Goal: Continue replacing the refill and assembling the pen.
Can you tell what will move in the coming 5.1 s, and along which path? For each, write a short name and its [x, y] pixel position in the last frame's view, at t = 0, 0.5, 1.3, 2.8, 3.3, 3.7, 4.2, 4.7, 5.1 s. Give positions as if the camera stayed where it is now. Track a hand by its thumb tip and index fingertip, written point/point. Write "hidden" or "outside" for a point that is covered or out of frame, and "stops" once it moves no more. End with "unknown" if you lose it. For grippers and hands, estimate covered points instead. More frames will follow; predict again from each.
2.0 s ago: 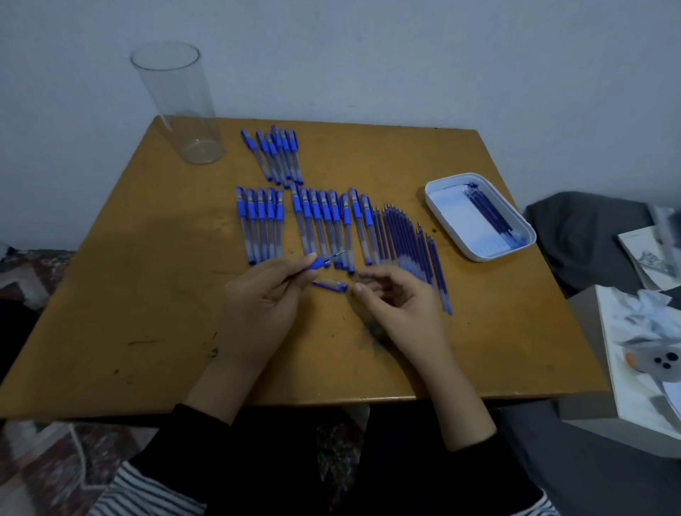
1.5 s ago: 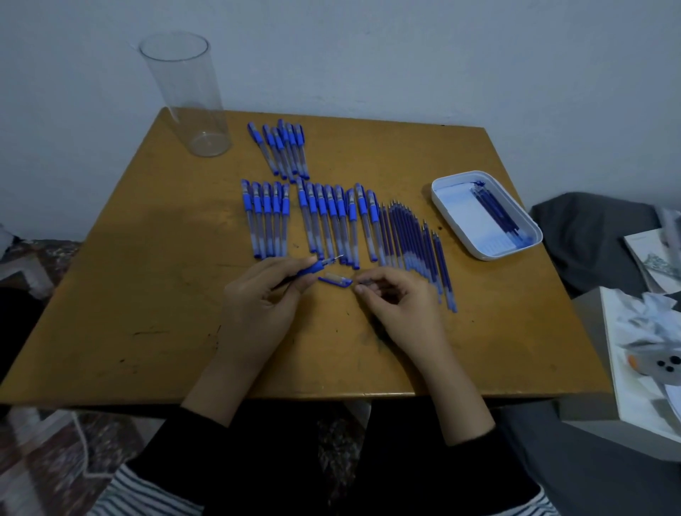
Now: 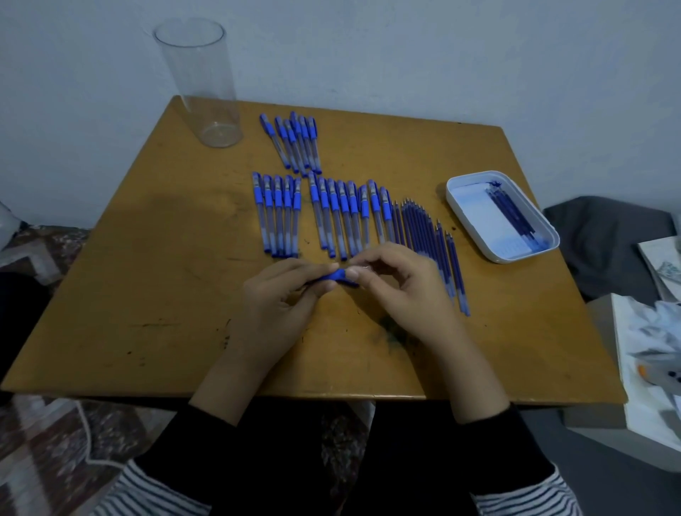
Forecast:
blue gel pen: [314, 282] [315, 284] [315, 283] [299, 271] [306, 272] [306, 270] [306, 272] [302, 273] [302, 267]
blue pen cap: [350, 283] [350, 283] [350, 283] [360, 262] [345, 257] [342, 250] [342, 251] [337, 251] [338, 244]
silver pen tip cone: [351, 271] [352, 275] [350, 272] [336, 261] [339, 258] hidden hidden hidden hidden
left hand: [329, 282]/[328, 259] [332, 285]/[333, 262] [326, 282]/[329, 264] [308, 270]/[316, 256] [313, 267]/[316, 252] [310, 263]/[309, 244] [307, 267]/[310, 247] [304, 267]/[309, 248] [308, 261]/[309, 240]
right hand: [350, 270]/[347, 260] [351, 268]/[348, 268] [355, 271]/[350, 268] [378, 268]/[371, 252] [357, 262]/[353, 243] [348, 259]/[356, 246] [348, 262]/[352, 256] [345, 260]/[348, 257] [345, 253]/[351, 241]

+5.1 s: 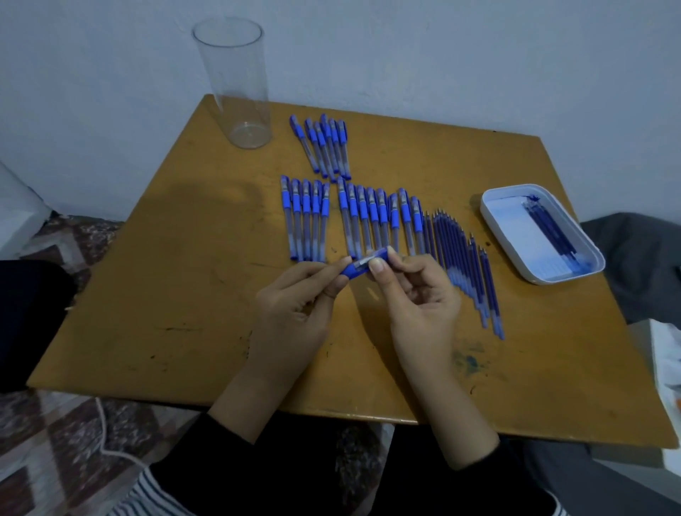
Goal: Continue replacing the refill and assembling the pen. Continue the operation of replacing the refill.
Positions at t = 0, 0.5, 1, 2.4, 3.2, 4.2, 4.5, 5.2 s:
blue gel pen: [333, 280] [281, 219] [273, 195] [277, 207] stops
blue pen cap: [372, 259] [305, 174] [277, 161] [276, 178] stops
blue gel pen: [345, 150] [345, 150] [345, 150] [345, 150] [350, 153] [340, 173] [341, 208] [343, 271]
blue pen cap: [342, 127] [342, 127] [342, 127] [342, 127] [341, 126] [326, 118] [339, 148] [378, 244]
left hand: [338, 273]/[340, 251] [261, 206]/[268, 189] [253, 190]/[240, 162] [281, 185]/[274, 159] [308, 197]/[297, 168] [311, 175]/[310, 144] [336, 186]/[329, 156] [349, 276]/[353, 250]
right hand: [378, 268]/[386, 256] [308, 174]/[308, 162] [280, 162]/[278, 157] [347, 144]/[342, 140] [349, 157]/[346, 151] [347, 195]/[346, 175] [345, 242]/[347, 216] [376, 251]/[382, 226]

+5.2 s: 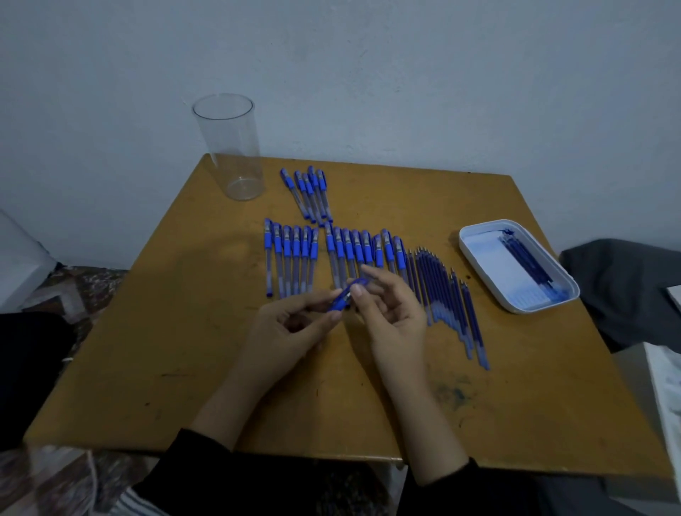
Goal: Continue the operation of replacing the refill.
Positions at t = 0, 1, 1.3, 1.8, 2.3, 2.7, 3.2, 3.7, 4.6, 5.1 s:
blue gel pen: [331, 311] [322, 316] [323, 318] [321, 314] [311, 306] [294, 309] [306, 317] [322, 332] stops
blue pen cap: [358, 285] [352, 294] [352, 295] [368, 282] [355, 319] [345, 327] [348, 335] stops
silver pen tip cone: hidden hidden hidden [344, 297] [345, 285] [332, 288] [343, 302] [359, 323] stops
left hand: [335, 315]/[338, 291] [327, 315]/[338, 292] [326, 316]/[337, 290] [327, 312]/[339, 284] [326, 305]/[330, 283] [310, 305]/[309, 285] [320, 316]/[321, 296] [330, 328]/[335, 310] stops
right hand: [358, 291]/[363, 268] [356, 292]/[363, 295] [357, 294]/[363, 296] [375, 279]/[378, 272] [359, 322]/[362, 313] [349, 332]/[353, 322] [368, 319]/[364, 303] [361, 326]/[354, 319] [353, 328]/[351, 320] [351, 329]/[354, 311]

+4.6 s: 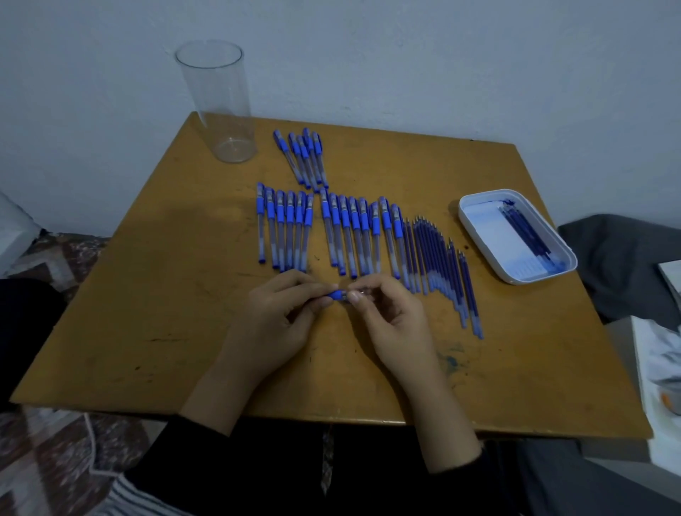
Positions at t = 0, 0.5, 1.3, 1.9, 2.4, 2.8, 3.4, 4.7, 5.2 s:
blue gel pen: [316, 300] [315, 298] [304, 289] [307, 291] [316, 299] [310, 296] [309, 293] [356, 268] [391, 276]
blue ink refill: hidden hidden [341, 277] [345, 282] [358, 292] [366, 281] [393, 267] [433, 253] hidden
left hand: [322, 298]/[331, 280] [322, 296]/[328, 277] [314, 286]/[319, 270] [316, 292]/[323, 273] [324, 300]/[332, 281] [325, 295]/[329, 274] [324, 293]/[325, 272] [376, 263]/[378, 244] [413, 270]/[414, 249]
right hand: [348, 295]/[346, 287] [346, 296]/[349, 278] [364, 300]/[356, 291] [360, 305]/[356, 285] [353, 301]/[356, 274] [392, 281]/[390, 268] [417, 269]/[421, 249] [435, 241]/[434, 233] [505, 228]/[499, 219]

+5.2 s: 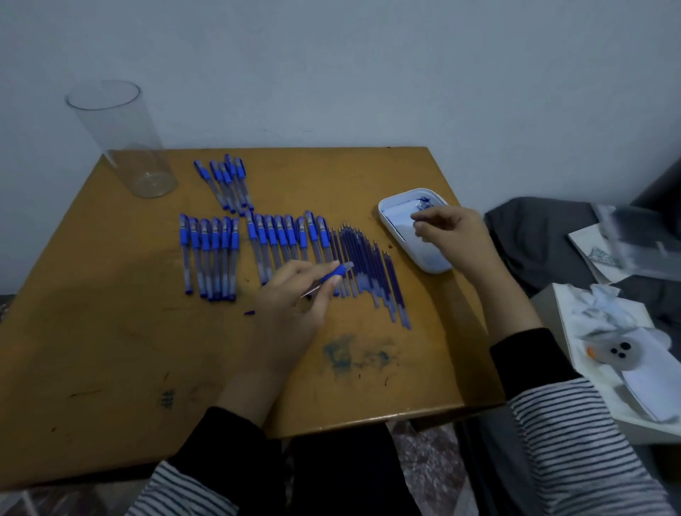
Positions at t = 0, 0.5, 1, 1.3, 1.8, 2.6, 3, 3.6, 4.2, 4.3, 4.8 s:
blue gel pen: [314, 286] [346, 292] [346, 291] [346, 291] [346, 291] [341, 289] [338, 289] [331, 286] [295, 292] [284, 294] [236, 311]
blue ink refill: [397, 231] [397, 231] [405, 236] [406, 236] [410, 232] [400, 236] [407, 228] [388, 242] [331, 262] [319, 265] [277, 282]
left hand: [333, 277]/[332, 257] [365, 284]/[363, 263] [365, 284]/[364, 264] [366, 285]/[363, 265] [363, 284]/[361, 263] [358, 281]/[355, 261] [355, 280]/[351, 261] [350, 275]/[344, 255] [313, 282]/[307, 258] [303, 284]/[298, 262] [256, 300]/[252, 281]
right hand: [417, 225]/[412, 217] [407, 241]/[402, 236] [415, 242]/[408, 237] [413, 240]/[406, 237] [413, 243]/[410, 237] [400, 239]/[399, 226] [403, 237]/[405, 224] [375, 260]/[381, 237] [349, 262]/[344, 244] [334, 267]/[329, 250] [301, 294]/[301, 271]

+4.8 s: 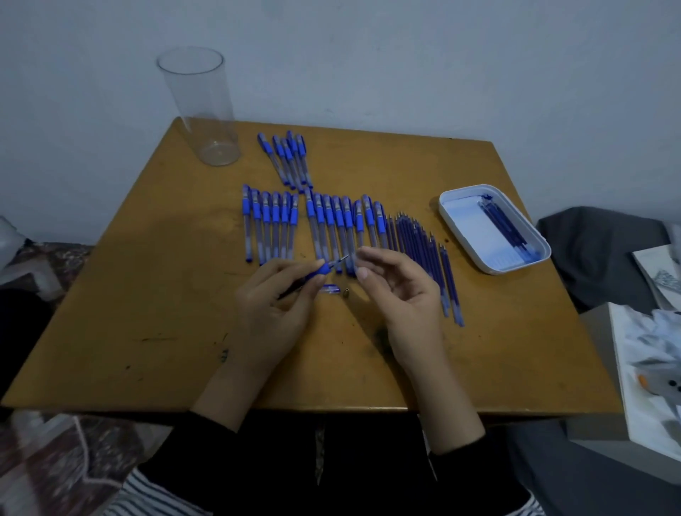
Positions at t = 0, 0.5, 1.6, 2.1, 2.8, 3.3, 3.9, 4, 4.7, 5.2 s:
blue gel pen: [297, 284] [285, 295] [289, 296] [290, 299] [291, 299] [292, 299] [271, 287] [272, 287] [286, 294] [290, 295]
blue pen cap: [330, 288] [330, 288] [330, 288] hidden hidden hidden [320, 289] [320, 289] [327, 279] [328, 275]
silver pen tip cone: [346, 293] [343, 293] [328, 283] [330, 283] [329, 285] [327, 288] [302, 272] [304, 273] [318, 283] hidden
blue ink refill: [338, 261] [325, 274] hidden hidden hidden hidden hidden hidden hidden hidden
left hand: [317, 275]/[314, 256] [302, 290]/[302, 270] [302, 295]/[305, 275] [304, 297]/[305, 278] [305, 298]/[306, 278] [305, 298]/[304, 281] [279, 285]/[283, 269] [280, 286]/[285, 270] [296, 293]/[299, 277] [294, 288]/[297, 273]
right hand: [362, 276]/[363, 253] [342, 297]/[346, 280] [338, 285]/[333, 272] [325, 287]/[321, 273] [325, 284]/[322, 282] [326, 284]/[324, 286] [329, 294]/[326, 275] [331, 293]/[327, 277] [347, 281]/[339, 268] [334, 285]/[338, 274]

